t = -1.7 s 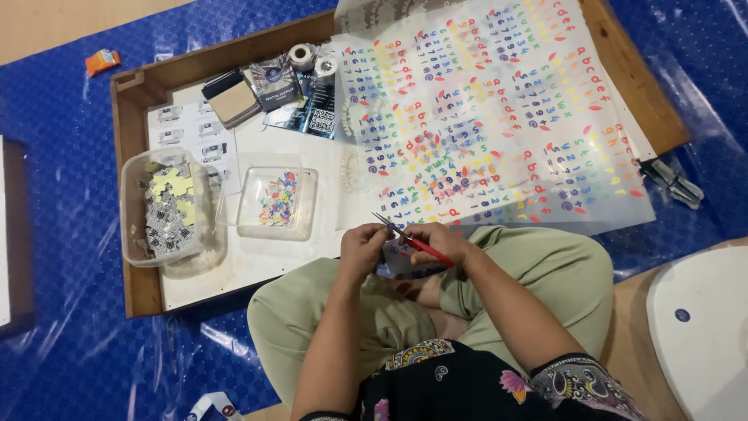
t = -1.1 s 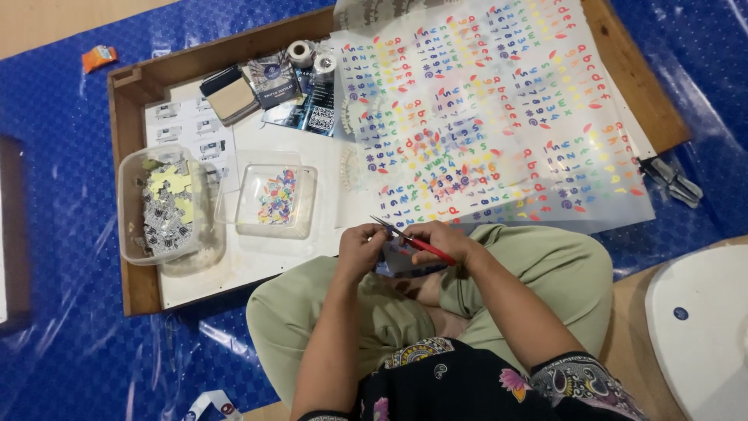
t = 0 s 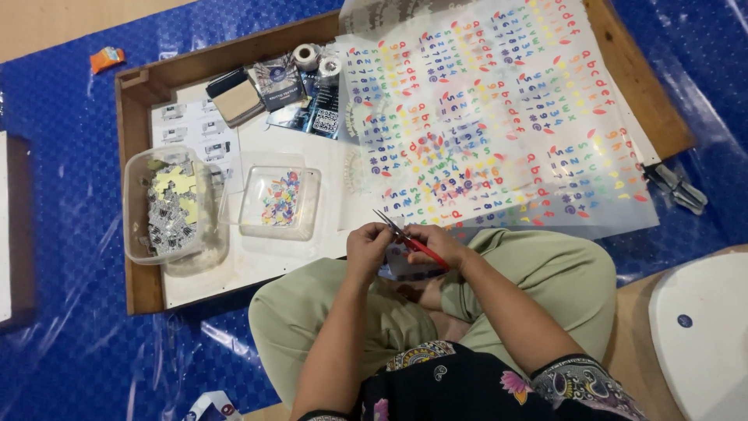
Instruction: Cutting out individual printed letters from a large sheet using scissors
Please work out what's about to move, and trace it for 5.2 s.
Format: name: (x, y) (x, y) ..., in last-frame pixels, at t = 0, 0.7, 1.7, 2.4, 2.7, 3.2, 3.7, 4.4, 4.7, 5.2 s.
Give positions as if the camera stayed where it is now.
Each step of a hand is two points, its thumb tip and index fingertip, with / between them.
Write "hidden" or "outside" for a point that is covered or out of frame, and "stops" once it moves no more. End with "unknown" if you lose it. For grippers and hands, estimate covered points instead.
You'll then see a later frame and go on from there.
red-handled scissors: (409, 240) (408, 240) (408, 242) (409, 245) (419, 241) (416, 230) (420, 224) stops
left hand: (390, 233)/(392, 236) (386, 234)/(389, 233) (390, 230)/(387, 224) (393, 227)/(391, 225) (363, 216)/(361, 216) (401, 246)/(402, 242) (396, 231)/(398, 232) (394, 232)/(397, 232) (394, 240)/(397, 236) (392, 233)/(395, 236)
right hand: (404, 261)/(402, 245) (403, 263)/(399, 244) (410, 249)/(407, 253) (421, 248)/(414, 261) (424, 254)/(420, 255) (408, 241)/(406, 222) (410, 237)/(409, 216) (406, 232)/(410, 213) stops

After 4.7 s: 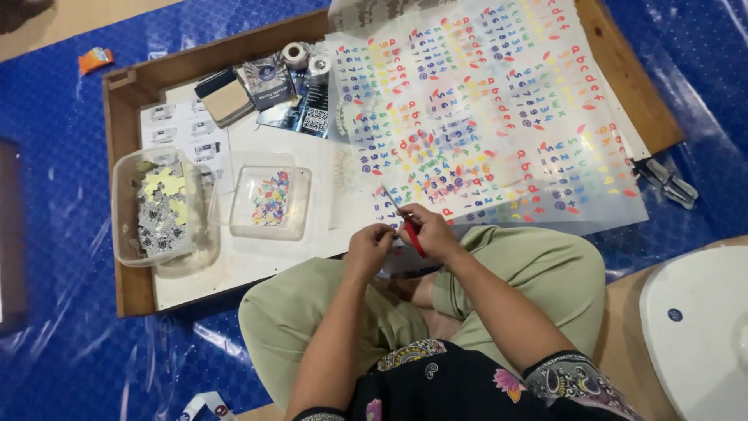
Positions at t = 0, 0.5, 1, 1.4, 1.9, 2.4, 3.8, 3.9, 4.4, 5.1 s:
red-handled scissors: (407, 223) (410, 219) (415, 219) (413, 218) (418, 214) (412, 230) (407, 240) stops
left hand: (389, 237)/(392, 232) (387, 230)/(390, 233) (389, 234)/(385, 220) (384, 228)/(373, 211) (387, 229)/(381, 219) (375, 223)/(355, 207) (373, 229)/(353, 207) stops
right hand: (399, 233)/(399, 216) (399, 231)/(401, 212) (402, 231)/(404, 212) (398, 232)/(401, 211) (399, 224)/(407, 206) (402, 241)/(402, 225) (399, 256)/(399, 247) stops

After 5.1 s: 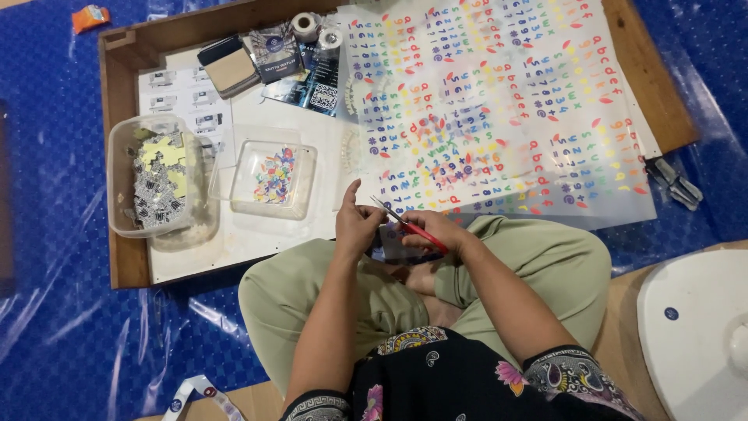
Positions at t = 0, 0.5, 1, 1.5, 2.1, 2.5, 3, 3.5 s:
red-handled scissors: (409, 225) (408, 225) (408, 223) (407, 220) (410, 215) (417, 202) (426, 194) (423, 196)
left hand: (379, 214)/(355, 183) (381, 216)/(357, 184) (378, 212)/(355, 180) (379, 215)/(357, 181) (371, 195)/(361, 180) (387, 209)/(384, 200) (387, 194)/(386, 194) (397, 204)/(394, 193)
right hand: (400, 243)/(400, 231) (400, 241)/(399, 233) (399, 238)/(399, 231) (400, 237)/(401, 228) (398, 228)/(402, 224) (407, 198)/(405, 202) (415, 213)/(428, 186) (413, 207)/(415, 186)

